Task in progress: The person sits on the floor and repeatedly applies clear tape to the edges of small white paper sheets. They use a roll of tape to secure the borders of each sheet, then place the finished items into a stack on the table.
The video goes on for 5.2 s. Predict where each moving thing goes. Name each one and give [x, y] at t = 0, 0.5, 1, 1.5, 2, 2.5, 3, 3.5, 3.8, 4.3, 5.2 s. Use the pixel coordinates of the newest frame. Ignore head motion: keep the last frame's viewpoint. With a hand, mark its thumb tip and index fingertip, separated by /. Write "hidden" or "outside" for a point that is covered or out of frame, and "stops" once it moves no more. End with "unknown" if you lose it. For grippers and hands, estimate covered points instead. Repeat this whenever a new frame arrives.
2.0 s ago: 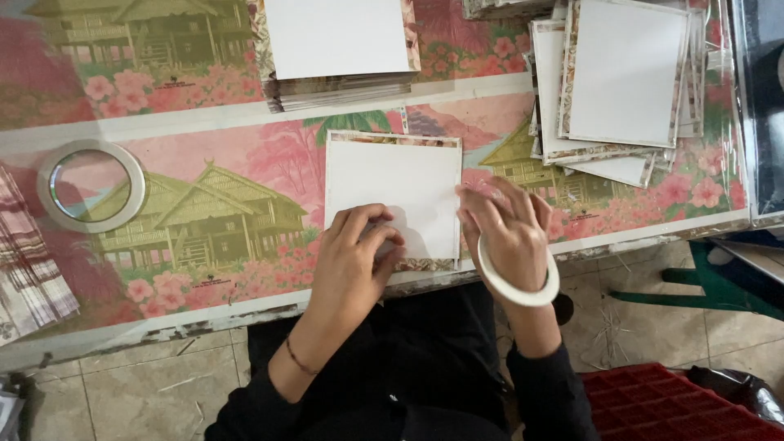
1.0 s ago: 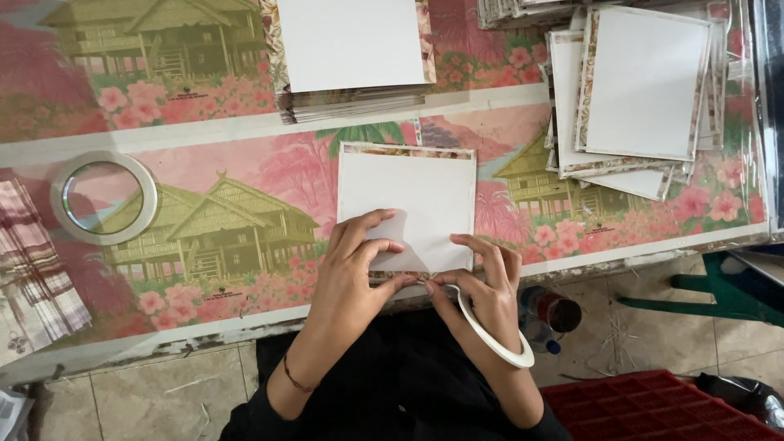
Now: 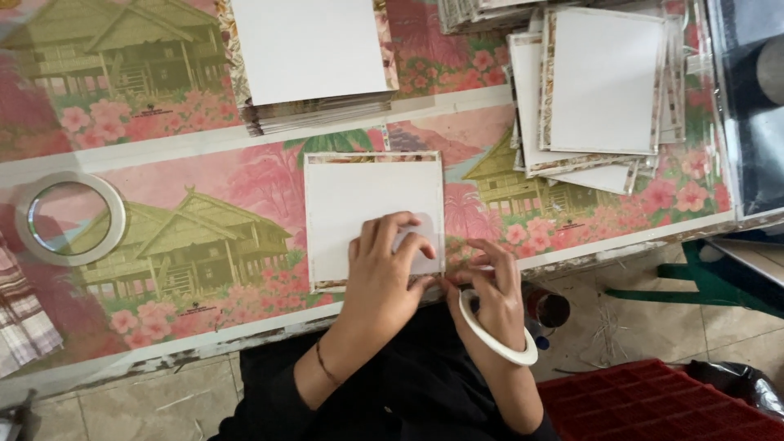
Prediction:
white tape roll: [496, 327] [521, 359] [521, 353] [520, 360] [524, 354] [517, 345] [527, 373] [576, 356] [618, 267] [493, 321] [414, 308]
white card with floral borders: [375, 222] [388, 225] [400, 222] [395, 214] [395, 215] [394, 215] [394, 215] [470, 237] [588, 102] [562, 97] [562, 97]
white card with floral borders: [309, 47] [309, 47] [309, 47] [309, 47] [309, 47] [309, 47] [309, 47] [309, 47] [301, 19] [384, 203] [381, 198]
left hand: [432, 282]/[426, 258] [443, 295]/[432, 238] [444, 295]/[443, 236] [451, 290]/[434, 217] [441, 266]/[438, 213] [446, 287]/[439, 211] [450, 288]/[438, 214] [385, 258]/[386, 216] [297, 117]/[273, 50] [373, 281]/[361, 247] [339, 272]/[328, 265]
right hand: [449, 279]/[452, 281] [462, 306]/[463, 304] [473, 301]/[473, 296] [471, 307]/[470, 305] [478, 300]/[477, 297] [469, 293]/[472, 291] [494, 318]/[493, 312] [509, 310]/[547, 299] [605, 196]/[637, 185] [438, 264]/[440, 252] [355, 269]/[360, 271]

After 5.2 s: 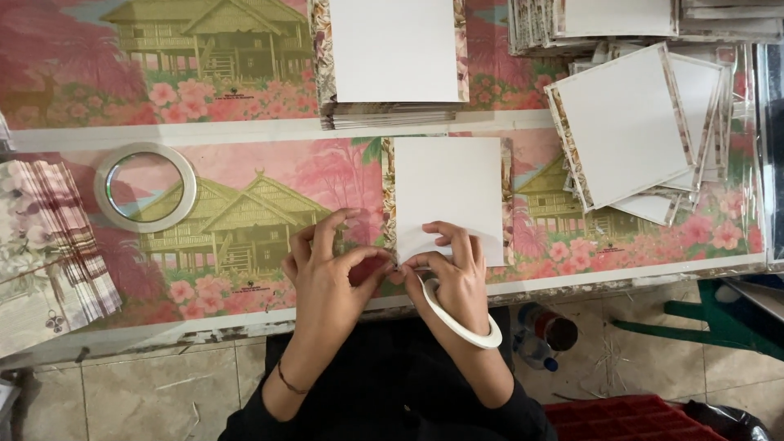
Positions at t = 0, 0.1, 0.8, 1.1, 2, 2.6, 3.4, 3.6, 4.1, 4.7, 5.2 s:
white tape roll: [461, 311] [466, 312] [568, 306] [563, 307] [494, 344] [496, 321] [613, 289] [609, 283] [589, 286] [500, 325] [513, 347]
white card with floral borders: [447, 202] [447, 202] [450, 202] [450, 204] [467, 204] [466, 203] [469, 203] [468, 203] [468, 204] [479, 209] [484, 213]
left hand: [390, 268]/[380, 261] [392, 267]/[382, 261] [390, 268]/[381, 261] [389, 272]/[383, 261] [424, 276]/[415, 266] [421, 282]/[413, 270] [423, 285]/[411, 273] [422, 284]/[411, 275] [424, 282]/[411, 271] [439, 266]/[431, 254] [438, 288]/[426, 263]
right hand: [406, 267]/[411, 270] [406, 269]/[411, 270] [511, 263]/[522, 262] [511, 263]/[519, 262] [431, 315]/[438, 283] [446, 274]/[452, 277] [545, 251]/[553, 242] [550, 242]/[557, 239] [538, 250]/[549, 249] [451, 289]/[449, 289] [462, 300]/[463, 294]

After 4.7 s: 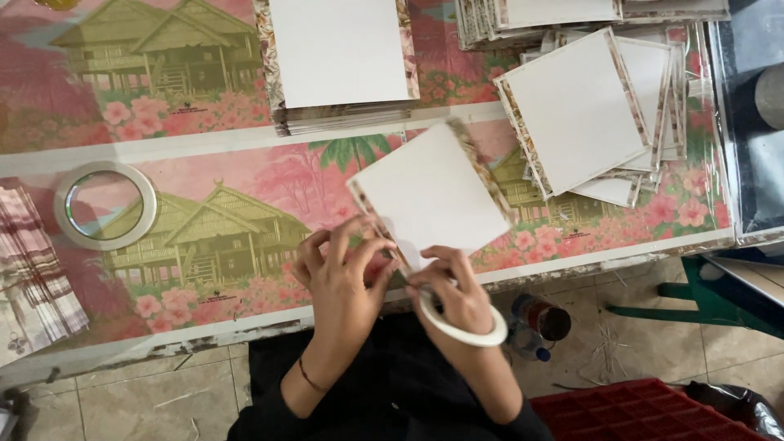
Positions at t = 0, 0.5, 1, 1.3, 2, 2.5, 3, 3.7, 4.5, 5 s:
white tape roll: [463, 315] [476, 335] [480, 329] [480, 325] [482, 311] [584, 267] [558, 277] [444, 322] [468, 335] [468, 312]
white card with floral borders: [429, 202] [436, 205] [437, 206] [438, 205] [437, 202] [437, 204] [433, 203] [394, 206] stops
left hand: [401, 262]/[392, 250] [404, 284]/[389, 259] [396, 270]/[393, 255] [402, 279]/[393, 260] [405, 286]/[393, 269] [405, 286]/[398, 273] [393, 280]/[383, 261] [382, 273]/[374, 269] [395, 296]/[371, 275] [398, 301]/[374, 273]
right hand: [413, 284]/[412, 283] [425, 294]/[424, 288] [425, 293]/[424, 295] [425, 286]/[428, 288] [425, 280]/[431, 276] [525, 235]/[532, 234] [510, 251]/[517, 249] [382, 312]/[388, 283] [416, 298]/[416, 297] [410, 286]/[418, 287]

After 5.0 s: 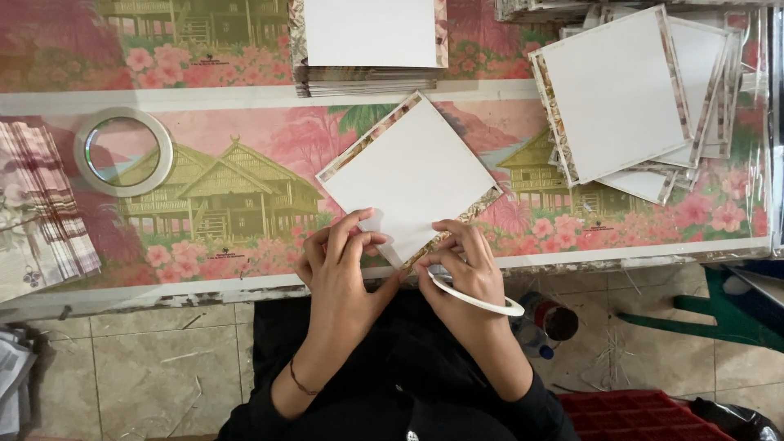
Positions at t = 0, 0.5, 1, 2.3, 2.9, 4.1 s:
white tape roll: [477, 294] [478, 289] [570, 220] [565, 226] [544, 242] [527, 344]
left hand: [405, 277]/[384, 246] [411, 274]/[384, 248] [414, 273]/[384, 251] [410, 277]/[383, 249] [408, 275]/[383, 252] [446, 255]/[449, 220]
right hand: [419, 263]/[427, 264] [421, 262]/[421, 260] [509, 188]/[516, 185] [510, 199]/[514, 204] [510, 207]/[510, 210] [473, 291]/[476, 288]

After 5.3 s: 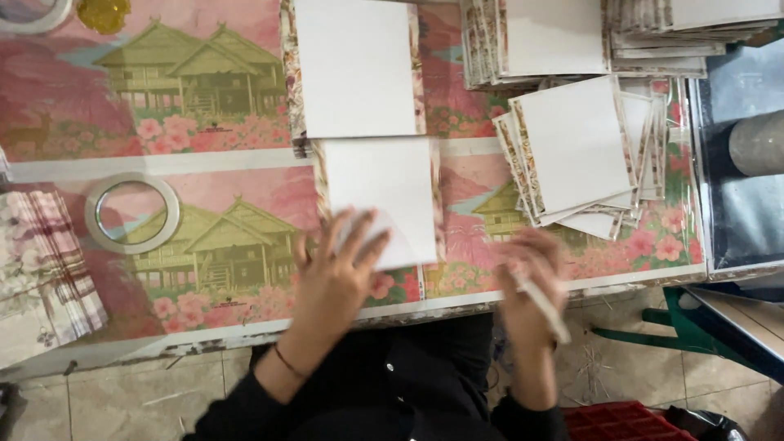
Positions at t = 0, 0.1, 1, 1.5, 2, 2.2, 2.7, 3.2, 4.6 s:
white tape roll: [541, 306] [496, 307] [418, 315] [417, 315] [514, 292] [510, 290] [498, 296] [460, 343] [459, 325]
white card with floral borders: [377, 203] [382, 225] [386, 225] [386, 223] [384, 225] [385, 224] [389, 219] [444, 247] [445, 234]
left hand: [381, 266]/[385, 234] [401, 286]/[394, 251] [345, 290]/[338, 280] [350, 296]/[340, 282] [354, 300]/[340, 283] [353, 299]/[340, 284] [351, 294]/[340, 275] [404, 296]/[403, 283] [389, 295]/[391, 281]
right hand: [501, 253]/[501, 245] [455, 268]/[451, 255] [364, 298]/[367, 296] [362, 297]/[364, 293] [461, 268]/[470, 265] [460, 264]/[465, 262] [459, 267]/[466, 265] [421, 324]/[422, 319] [410, 293]/[417, 295]

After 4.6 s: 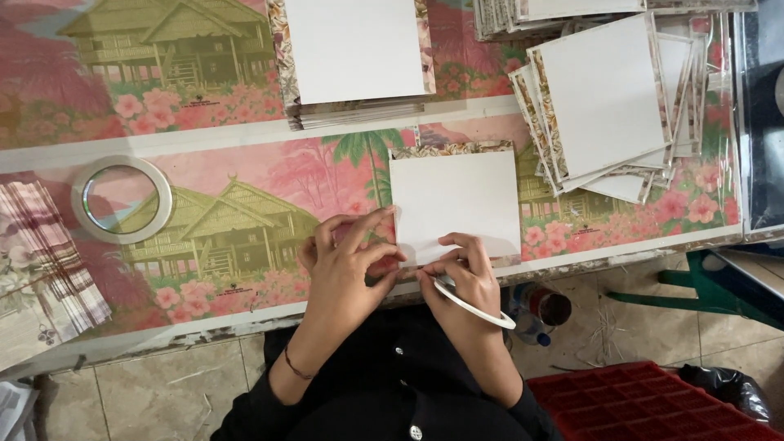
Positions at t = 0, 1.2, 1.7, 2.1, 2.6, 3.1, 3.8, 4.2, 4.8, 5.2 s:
white tape roll: [474, 304] [569, 299] [508, 314] [456, 308] [471, 321] [474, 304] [583, 270] [570, 271] [499, 330] [446, 304]
white card with floral borders: [456, 208] [453, 209] [451, 202] [447, 201] [446, 201] [446, 198] [445, 200] [444, 200] [456, 227] [457, 207]
left hand: [399, 276]/[400, 261] [406, 274]/[397, 263] [381, 232]/[368, 206] [399, 254]/[396, 241] [403, 275]/[396, 245] [411, 276]/[398, 245] [405, 278]/[399, 251] [408, 282]/[399, 252] [415, 274]/[414, 245] [405, 259]/[404, 240]
right hand: [421, 272]/[428, 274] [517, 262]/[528, 260] [468, 289]/[475, 289] [405, 281]/[409, 271] [425, 282]/[423, 279] [423, 269]/[430, 270] [529, 236]/[535, 238] [522, 240]/[530, 243] [456, 304]/[461, 310] [406, 275]/[409, 270]

